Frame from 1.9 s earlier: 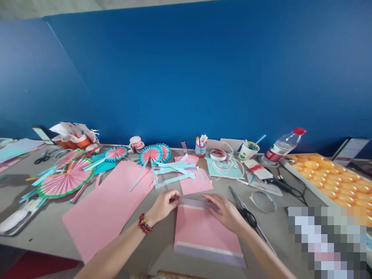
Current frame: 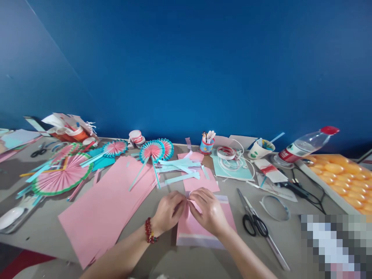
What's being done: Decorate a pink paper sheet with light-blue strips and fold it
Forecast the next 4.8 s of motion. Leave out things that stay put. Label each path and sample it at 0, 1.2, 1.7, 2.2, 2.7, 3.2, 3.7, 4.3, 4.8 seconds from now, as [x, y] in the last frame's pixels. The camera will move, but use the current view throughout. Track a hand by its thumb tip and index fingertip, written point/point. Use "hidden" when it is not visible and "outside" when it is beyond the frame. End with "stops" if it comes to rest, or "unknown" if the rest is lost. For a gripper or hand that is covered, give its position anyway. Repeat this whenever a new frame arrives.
pink paper sheet with lilac edges: [205, 222] [197, 209] [202, 222] [222, 214] [213, 202] [216, 203] [212, 202] stops
white tape backing strip: [220, 201] [313, 190] [285, 212] stops
left hand: [183, 202]/[186, 207] [172, 186]/[168, 195] [179, 197]/[177, 204] [191, 212]/[183, 216] [192, 210]/[185, 215] [194, 216]/[188, 218] [195, 218]/[190, 222] stops
right hand: [192, 201]/[189, 203] [352, 197]/[349, 204] [200, 199]/[192, 180] [220, 193]/[204, 173] [201, 209]/[199, 208] [200, 217]/[196, 218] stops

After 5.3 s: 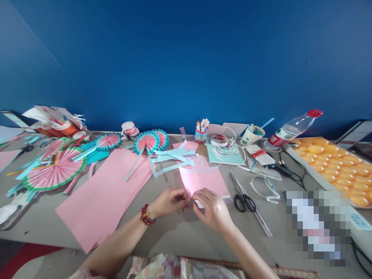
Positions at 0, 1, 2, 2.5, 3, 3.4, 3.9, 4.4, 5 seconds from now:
pink paper sheet with lilac edges: [205, 184] [185, 205] [192, 209] stops
white tape backing strip: hidden [264, 165] [230, 171] stops
long light-blue paper strip: hidden hidden [176, 167] [186, 170] [183, 197] [182, 202] [181, 205] [183, 192] [183, 192]
left hand: [191, 202]/[187, 206] [160, 223]/[153, 230] [166, 215]/[168, 205] [166, 211]/[169, 200] [164, 199]/[168, 192] [161, 198]/[160, 202] [161, 202]/[166, 203] [165, 188]/[165, 190] [163, 190]/[165, 189]
right hand: [197, 202]/[193, 204] [279, 164]/[282, 167] [192, 164]/[188, 160] [203, 173]/[200, 174] [203, 194]/[203, 195] [199, 199]/[199, 200] [201, 203]/[197, 203] [202, 193]/[200, 194] [202, 192]/[201, 192]

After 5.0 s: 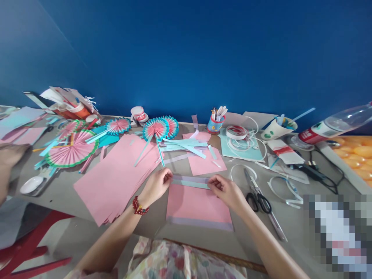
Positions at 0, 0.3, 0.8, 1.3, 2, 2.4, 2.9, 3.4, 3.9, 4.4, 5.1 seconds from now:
right hand: [211, 185]/[210, 185] [212, 185]/[211, 184] [212, 184]/[212, 184] [212, 184]/[211, 184] [212, 184]/[212, 184] [212, 184]/[212, 184] [212, 184]/[212, 183] [212, 184]/[212, 184] [213, 184]/[212, 184] [215, 185]/[211, 185] [218, 186]/[211, 182]

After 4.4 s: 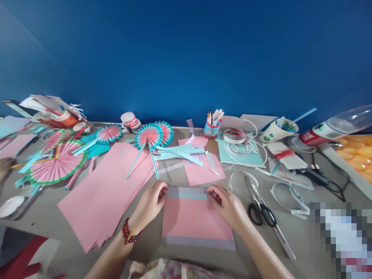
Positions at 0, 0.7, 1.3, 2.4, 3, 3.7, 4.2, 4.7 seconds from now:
long light-blue paper strip: hidden hidden hidden hidden hidden [184, 157] [194, 205] [192, 230]
left hand: [161, 195]/[167, 192] [162, 194]/[167, 193] [177, 204]/[183, 203] [188, 224]/[188, 194] [170, 225]/[170, 197] [167, 220]/[179, 208] [190, 212]/[189, 196] [168, 224]/[168, 227]
right hand: [214, 196]/[209, 197] [217, 198]/[209, 193] [211, 209]/[205, 206] [210, 208]/[204, 200] [222, 213]/[213, 202] [200, 162]/[196, 163] [214, 205]/[210, 204] [219, 231]/[222, 237]

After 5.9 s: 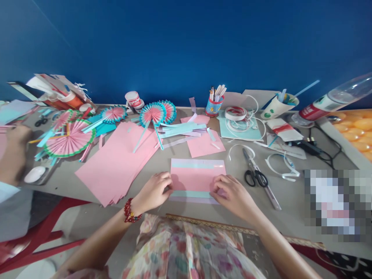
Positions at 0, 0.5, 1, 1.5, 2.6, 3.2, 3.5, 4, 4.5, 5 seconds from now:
long light-blue paper strip: [191, 194] [191, 194] [191, 194] [190, 194] [191, 194] [207, 196] [191, 190] stops
left hand: [171, 189]/[171, 192] [170, 189]/[171, 191] [170, 188]/[170, 191] [169, 188]/[170, 191] [168, 187]/[171, 189] [199, 233]/[208, 199] [177, 227]/[183, 194] [176, 228]/[182, 195] [179, 211]/[187, 191] [178, 192]/[185, 180]
right hand: [213, 191]/[216, 194] [213, 191]/[216, 193] [214, 192]/[216, 194] [213, 192]/[216, 193] [214, 192]/[216, 193] [216, 192]/[215, 192] [214, 193]/[211, 192] [218, 209]/[215, 191] [248, 189]/[241, 183] [224, 137]/[218, 137]

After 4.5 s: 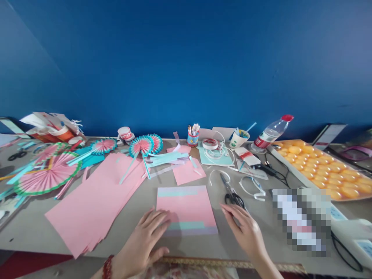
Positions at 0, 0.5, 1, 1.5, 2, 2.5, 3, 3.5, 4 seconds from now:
short light-blue paper strip: [194, 163] [194, 163] [191, 163] [197, 181] [197, 182] [194, 186] stops
left hand: [165, 247]/[173, 221] [164, 224]/[171, 209] [164, 199]/[169, 191] [193, 184]/[191, 188] [167, 167]/[175, 164] [184, 193]/[188, 192] [185, 193]/[190, 193] [186, 194]/[192, 191] [186, 194]/[192, 191]
right hand: [226, 210]/[220, 206] [202, 164]/[198, 164] [199, 159]/[197, 160] [204, 181]/[204, 181] [206, 183]/[207, 184] [202, 185]/[202, 187] stops

